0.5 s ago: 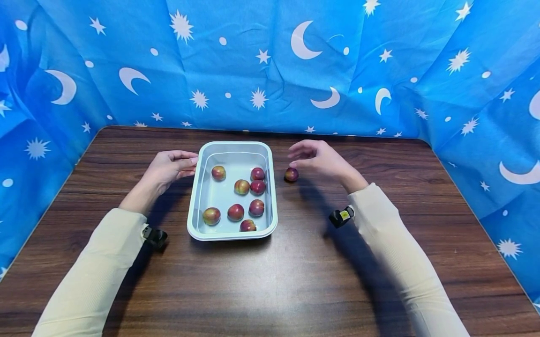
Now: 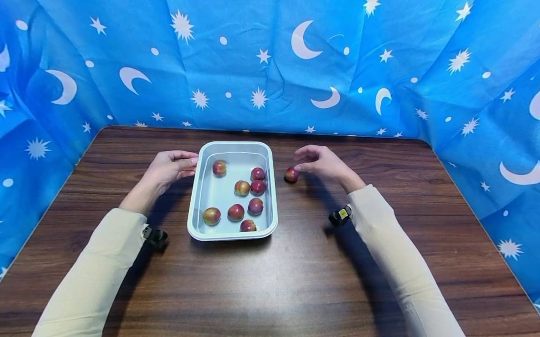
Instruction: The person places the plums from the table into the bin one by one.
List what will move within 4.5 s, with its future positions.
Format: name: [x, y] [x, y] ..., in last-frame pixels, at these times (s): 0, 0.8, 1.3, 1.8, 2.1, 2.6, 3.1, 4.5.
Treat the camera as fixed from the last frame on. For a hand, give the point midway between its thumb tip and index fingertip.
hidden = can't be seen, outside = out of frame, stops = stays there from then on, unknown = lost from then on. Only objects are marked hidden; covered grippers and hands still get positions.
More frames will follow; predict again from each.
dark red plum: [291, 175] [291, 175] [291, 175] [294, 170] [296, 165] [295, 158] [285, 156] [246, 210]
right hand: [292, 161] [290, 166] [290, 168] [293, 163] [295, 157] [293, 150] [282, 149] [249, 176]

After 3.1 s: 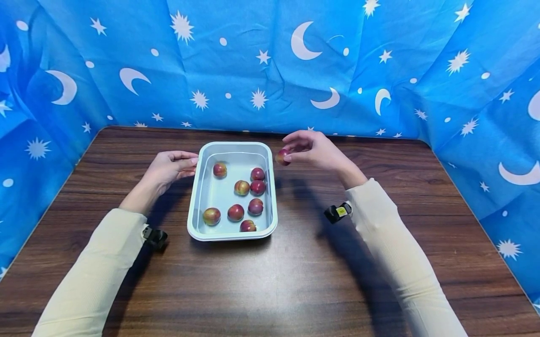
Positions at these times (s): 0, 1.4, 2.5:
dark red plum: [284, 156] [246, 210] [246, 210]
right hand: [281, 150] [249, 177] [282, 164]

